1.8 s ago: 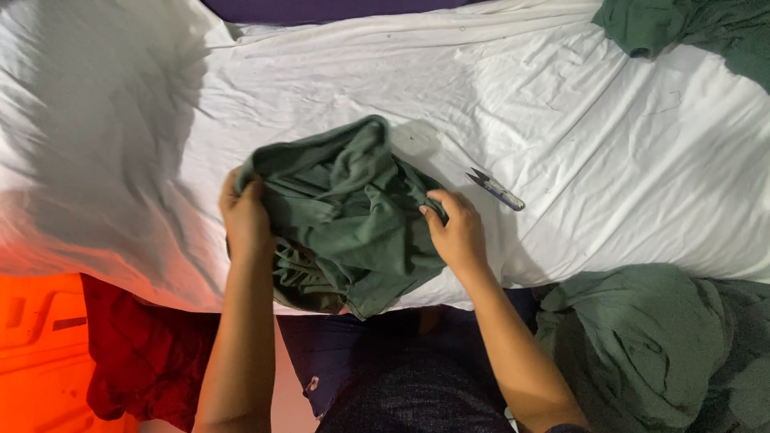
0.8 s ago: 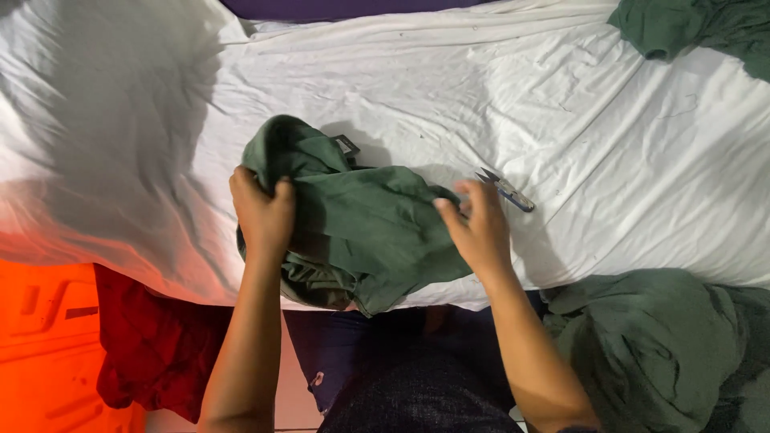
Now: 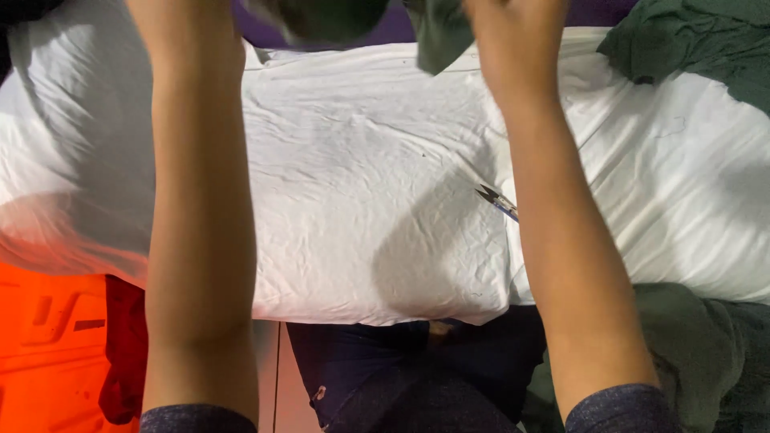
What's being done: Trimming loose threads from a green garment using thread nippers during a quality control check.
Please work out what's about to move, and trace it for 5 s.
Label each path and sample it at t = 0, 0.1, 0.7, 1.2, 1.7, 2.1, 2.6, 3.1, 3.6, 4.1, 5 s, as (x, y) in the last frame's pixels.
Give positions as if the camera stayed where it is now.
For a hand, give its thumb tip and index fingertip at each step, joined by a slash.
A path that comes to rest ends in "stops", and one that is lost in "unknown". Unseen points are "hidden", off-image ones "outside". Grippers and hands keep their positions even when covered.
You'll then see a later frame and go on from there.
green shirt with black hang tag: (349, 17) (366, 35) (404, 140) (403, 136) (398, 140) (399, 141) (400, 140) (401, 146) (401, 145) (403, 145) (402, 153)
left hand: (279, 88)/(265, 75) (274, 98)/(260, 85) (273, 205)/(242, 180) (363, 193)/(361, 192) (366, 222)/(366, 208) (350, 186)/(361, 166) (393, 190)/(390, 184) (352, 187)/(344, 176) (374, 233)/(384, 183) (368, 195)/(375, 213) (402, 250)/(382, 235)
right hand: (448, 56)/(462, 23) (447, 69)/(461, 26) (457, 211)/(463, 196) (449, 212)/(454, 193) (416, 201)/(421, 197) (457, 189)/(456, 189) (398, 207)/(394, 203) (402, 235)/(398, 231) (424, 185)/(420, 185) (419, 205)/(432, 192) (465, 226)/(477, 221)

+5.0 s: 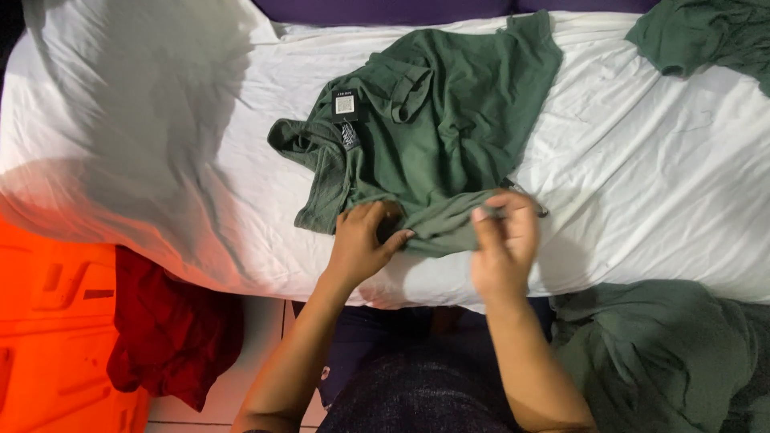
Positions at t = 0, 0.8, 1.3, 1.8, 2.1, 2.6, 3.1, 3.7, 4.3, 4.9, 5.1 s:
green shirt with black hang tag: (419, 135) (417, 135) (415, 140) (419, 135) (402, 132) (384, 138) (372, 143) (364, 147) (356, 140) (364, 97) (369, 52)
left hand: (413, 235)/(393, 219) (359, 241)/(361, 206) (346, 243)/(350, 236) (369, 259)/(362, 192) (327, 171)/(329, 162) (408, 245)/(413, 196) (360, 203)/(346, 185) (392, 223)/(391, 179) (286, 184)/(264, 140) (270, 69)/(269, 54) (220, 4)/(242, 8)
right hand: (480, 212)/(492, 208) (439, 240)/(441, 225) (434, 275)/(433, 260) (459, 192)/(466, 184) (369, 252)/(364, 245) (477, 153)/(488, 141) (452, 170)/(443, 161) (422, 220)/(427, 212) (447, 177)/(449, 137) (474, 95)/(474, 79) (535, 52)/(517, 4)

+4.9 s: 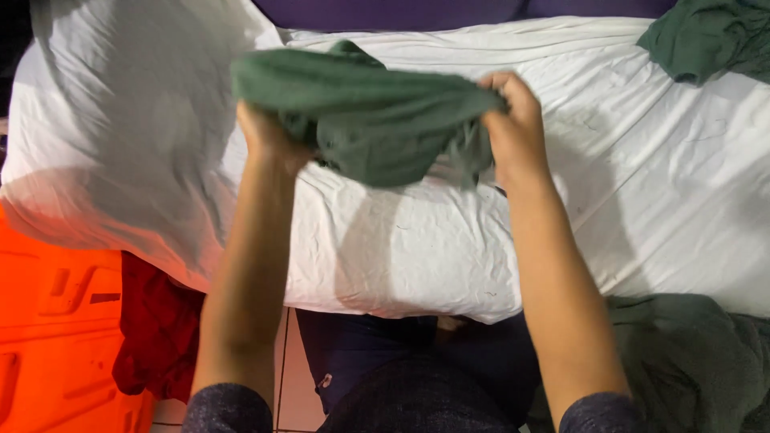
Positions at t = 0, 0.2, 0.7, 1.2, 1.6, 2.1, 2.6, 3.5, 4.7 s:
green shirt with black hang tag: (367, 108) (372, 62) (374, 112) (382, 132) (382, 132) (375, 131) (377, 149) (374, 151) (374, 160)
metal thread nippers: (531, 207) (531, 207) (531, 207) (531, 207) (531, 207) (531, 207) (531, 207) (446, 246) (466, 261)
left hand: (271, 81)/(271, 64) (220, 17)/(244, 18) (236, 130)/(233, 104) (383, 221)/(380, 204) (411, 311)/(386, 316) (419, 211)/(428, 220) (387, 223)/(384, 209) (386, 248)/(389, 224) (401, 253)/(387, 232)
right hand: (479, 106)/(480, 91) (543, 63)/(525, 14) (515, 137)/(517, 116) (412, 238)/(409, 221) (441, 283)/(428, 270) (479, 204)/(478, 199) (459, 253)/(461, 267) (441, 246)/(444, 238) (452, 252)/(453, 247)

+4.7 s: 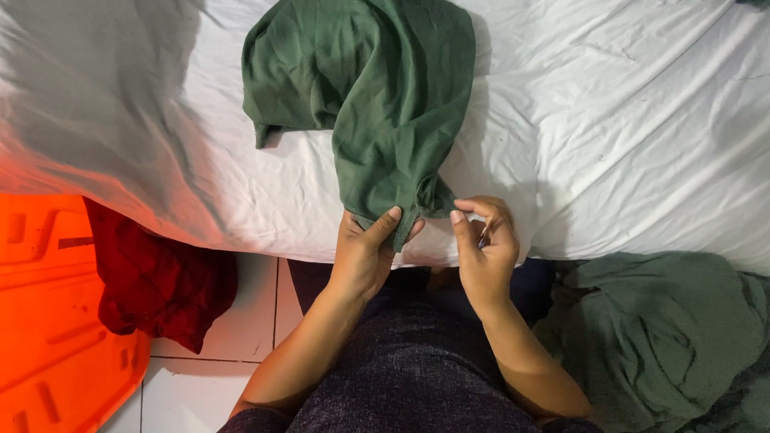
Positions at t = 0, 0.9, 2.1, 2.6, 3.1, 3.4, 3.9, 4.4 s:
metal thread nippers: (486, 229) (482, 222) (463, 212) (461, 211) (466, 213) (456, 203) (442, 226) (426, 236)
left hand: (401, 206)/(385, 180) (384, 207)/(355, 181) (389, 207)/(387, 207) (424, 214)/(420, 189) (430, 208)/(430, 192) (420, 202)/(421, 198) (411, 195)/(412, 198) (402, 197)/(403, 201)
right hand: (459, 206)/(461, 200) (453, 205)/(450, 221) (436, 199)/(441, 196) (439, 195)/(440, 202) (444, 203)/(447, 198) (441, 205)/(442, 190) (436, 218)/(433, 209) (428, 224)/(419, 239)

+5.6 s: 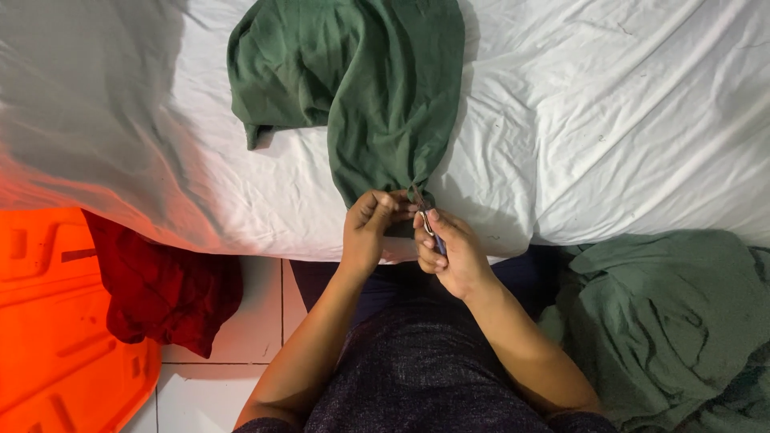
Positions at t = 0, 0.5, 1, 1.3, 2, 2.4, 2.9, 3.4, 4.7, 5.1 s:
metal thread nippers: (427, 223) (447, 211) (448, 215) (434, 222) (474, 189) (473, 187) (488, 183) (487, 196) (467, 211) (473, 207)
left hand: (390, 195)/(398, 211) (389, 245)/(403, 219) (368, 317)/(379, 330) (391, 209)/(392, 210) (421, 209)/(415, 199) (414, 204)/(416, 193) (399, 206)/(408, 195) (409, 198)/(410, 195) (413, 208)/(416, 203) (414, 219)/(424, 208)
right hand: (431, 209)/(415, 221) (456, 201)/(432, 204) (459, 205)/(431, 211) (442, 214)/(421, 215) (445, 196)/(449, 193) (448, 193)/(448, 196) (461, 191)/(460, 196) (455, 197)/(465, 180) (447, 210)/(444, 215) (454, 206)/(447, 215)

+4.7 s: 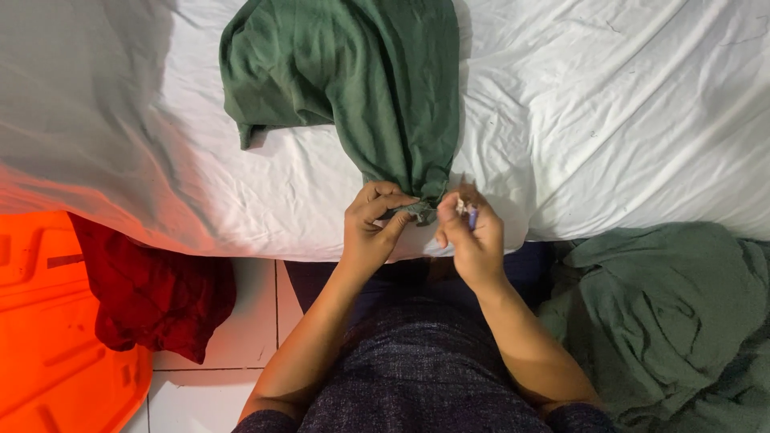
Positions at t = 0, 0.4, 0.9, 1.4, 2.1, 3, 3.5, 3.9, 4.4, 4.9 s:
green shirt with black hang tag: (356, 79) (355, 80) (355, 82) (357, 87) (359, 84) (366, 80) (369, 85) stops
metal thread nippers: (466, 207) (471, 203) (457, 213) (446, 264) (442, 256) (443, 256) (446, 252) (449, 256) (451, 256) (455, 252)
left hand: (411, 206)/(414, 200) (413, 216)/(422, 205) (421, 213)/(421, 211) (422, 215)/(423, 215) (429, 220)/(432, 224) (440, 220)/(444, 228) (442, 226)/(445, 234) (443, 227)/(447, 237) (448, 229)/(451, 239) (445, 224)/(448, 235)
right hand: (446, 206)/(442, 212) (453, 202)/(445, 212) (446, 211)/(435, 215) (448, 251)/(424, 263) (449, 239)/(422, 253) (452, 239)/(430, 252) (455, 239)/(435, 254) (455, 242)/(437, 258) (459, 245)/(439, 261) (464, 244)/(441, 258)

